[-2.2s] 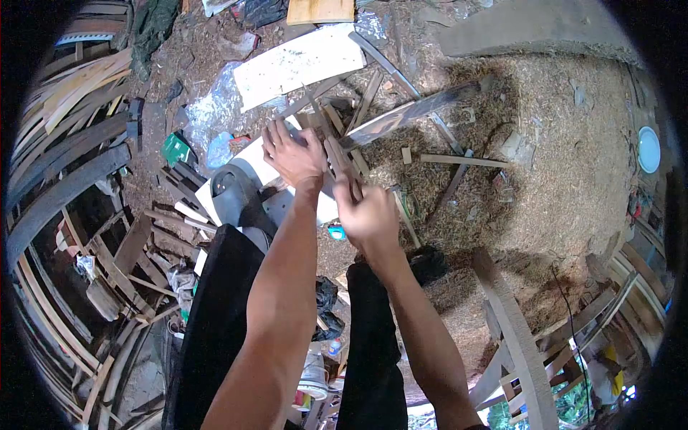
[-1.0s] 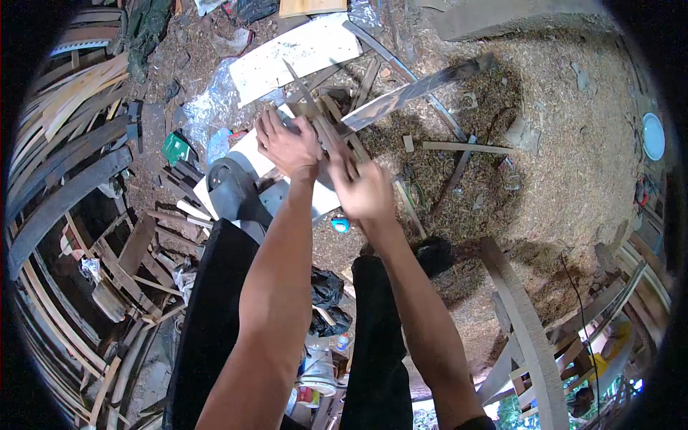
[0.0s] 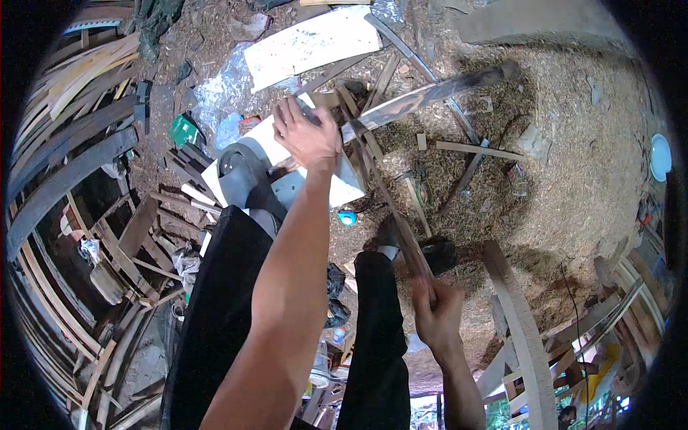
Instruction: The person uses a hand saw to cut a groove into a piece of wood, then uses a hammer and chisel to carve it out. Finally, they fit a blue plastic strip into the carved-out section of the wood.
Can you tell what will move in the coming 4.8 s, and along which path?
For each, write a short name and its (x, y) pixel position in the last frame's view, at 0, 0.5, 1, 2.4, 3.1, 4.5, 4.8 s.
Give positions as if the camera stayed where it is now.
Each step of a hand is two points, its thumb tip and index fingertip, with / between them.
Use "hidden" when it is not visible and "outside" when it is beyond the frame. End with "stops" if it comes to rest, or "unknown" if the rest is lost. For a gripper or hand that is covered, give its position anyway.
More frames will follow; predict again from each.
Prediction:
hand saw with wooden handle: (393, 215) (382, 191) (358, 137) (385, 211) (366, 168) (356, 144) (369, 181)
right hand: (411, 280)/(413, 273) (402, 258)/(403, 264) (360, 175)/(374, 194) (399, 270)/(399, 260) (376, 211)/(381, 227) (362, 178)/(374, 202) (383, 229)/(390, 251)

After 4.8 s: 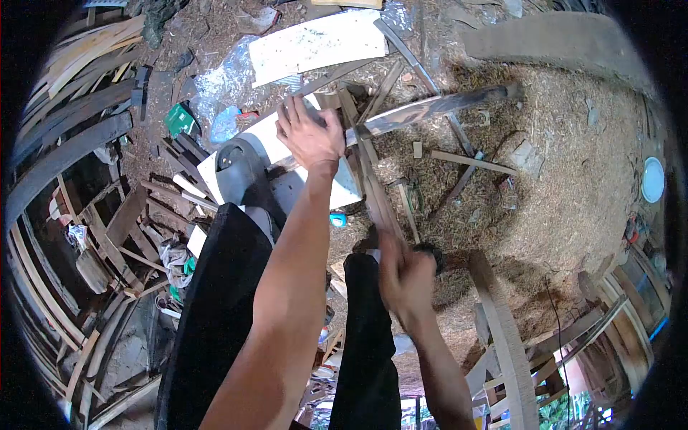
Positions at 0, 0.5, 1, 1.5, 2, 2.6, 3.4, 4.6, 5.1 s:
hand saw with wooden handle: (373, 188) (388, 217) (387, 214) (370, 180) (357, 141) (361, 141) (389, 215) (365, 163) (371, 170)
right hand: (384, 236)/(388, 258) (396, 274)/(399, 262) (393, 276)/(395, 288) (374, 224)/(377, 232) (361, 165)/(372, 191) (367, 185)/(374, 209) (399, 260)/(399, 267) (367, 203)/(370, 223) (374, 210)/(376, 219)

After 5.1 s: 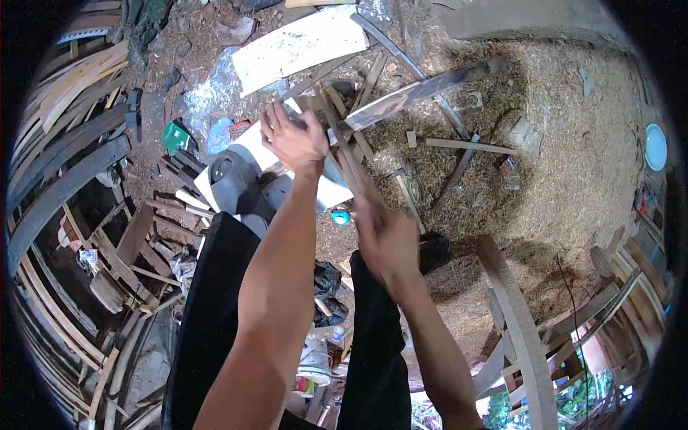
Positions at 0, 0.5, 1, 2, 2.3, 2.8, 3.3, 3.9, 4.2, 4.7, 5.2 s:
hand saw with wooden handle: (351, 167) (371, 207) (388, 230) (374, 223) (326, 124) (341, 144) (345, 153) (342, 152) (357, 183) (330, 123) (329, 117)
long wooden strip with one blue face: (385, 105) (381, 108) (372, 114) (374, 112) (379, 108) (381, 108) stops
right hand: (358, 207)/(364, 215) (386, 259)/(389, 248) (392, 271)/(393, 259) (391, 276)/(390, 273) (333, 139)/(349, 172) (349, 174)/(358, 202) (355, 189)/(365, 203) (353, 191)/(361, 202) (367, 228)/(370, 238) (340, 153)/(358, 178) (335, 143)/(348, 169)

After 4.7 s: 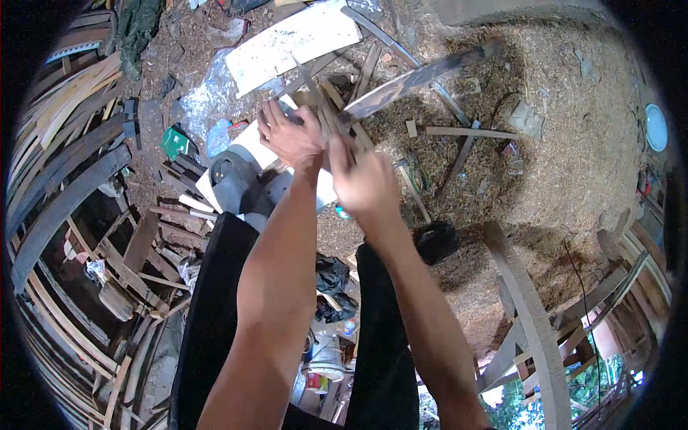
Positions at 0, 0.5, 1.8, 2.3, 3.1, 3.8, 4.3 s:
hand saw with wooden handle: (326, 116) (324, 110) (342, 144) (340, 138) (378, 216) (371, 188) (352, 176)
long wooden strip with one blue face: (378, 98) (381, 95) (379, 97) (378, 95) (364, 104) (359, 107) (370, 100)
right hand: (337, 145)/(358, 170) (332, 136)/(348, 161) (361, 179)/(370, 199) (359, 174)/(367, 206) (396, 270)/(392, 245) (375, 222)/(381, 223) (360, 208)/(362, 203)

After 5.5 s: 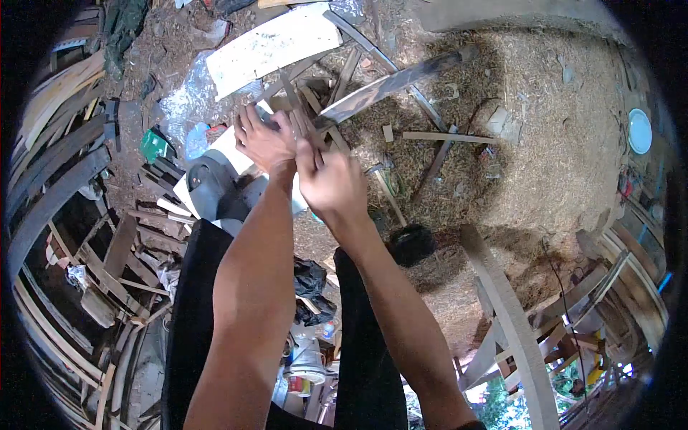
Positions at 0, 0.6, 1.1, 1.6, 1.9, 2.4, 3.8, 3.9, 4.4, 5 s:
hand saw with wooden handle: (300, 118) (301, 136) (304, 138) (331, 189) (312, 152) (310, 140) (359, 181) (364, 178) stops
long wooden strip with one blue face: (358, 100) (353, 104) (351, 104) (348, 106) (352, 103) (351, 104) (321, 124) (320, 120) (322, 139) (323, 132)
left hand: (274, 116)/(250, 105) (273, 119)/(248, 107) (276, 114)/(251, 104) (276, 118)/(251, 108) (275, 116)/(250, 104) (275, 117)/(250, 105) (308, 147)/(294, 127) (307, 148)/(291, 132) (307, 156)/(293, 144) (306, 152)/(297, 136)
right hand: (307, 146)/(319, 169) (302, 167)/(316, 199) (315, 172)/(324, 194) (343, 225)/(349, 245) (324, 184)/(332, 194) (326, 164)/(342, 198) (395, 229)/(392, 251) (400, 230)/(395, 252) (401, 237)/(396, 256) (398, 234)/(391, 252)

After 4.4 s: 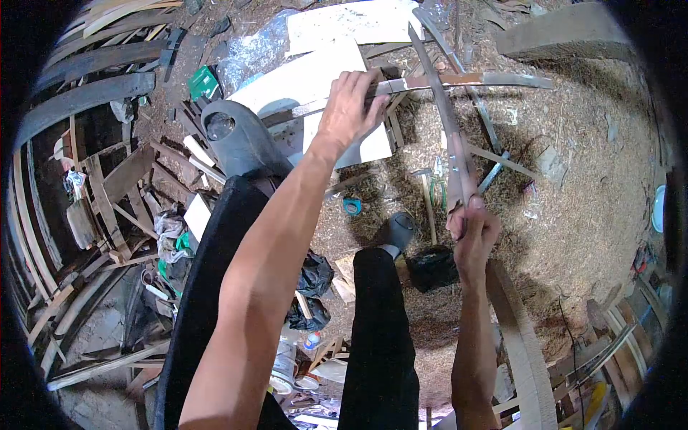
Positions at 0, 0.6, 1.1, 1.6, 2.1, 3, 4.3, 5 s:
hand saw with wooden handle: (449, 127) (450, 121) (446, 108) (426, 95) (404, 96) (399, 92) (396, 83) (420, 144)
long wooden strip with one blue face: (409, 84) (411, 78) (406, 73) (398, 61) (408, 52) (419, 52) stops
left hand: (386, 97)/(377, 79) (386, 93)/(383, 74) (387, 90)/(384, 65) (378, 67)/(369, 63) stops
right hand: (479, 199)/(458, 233) (477, 194)/(455, 226) (472, 174)/(454, 208) (455, 157)/(439, 196) (425, 151)/(424, 179) (420, 156)/(429, 178) (419, 142)/(424, 169) (440, 204)/(434, 221)

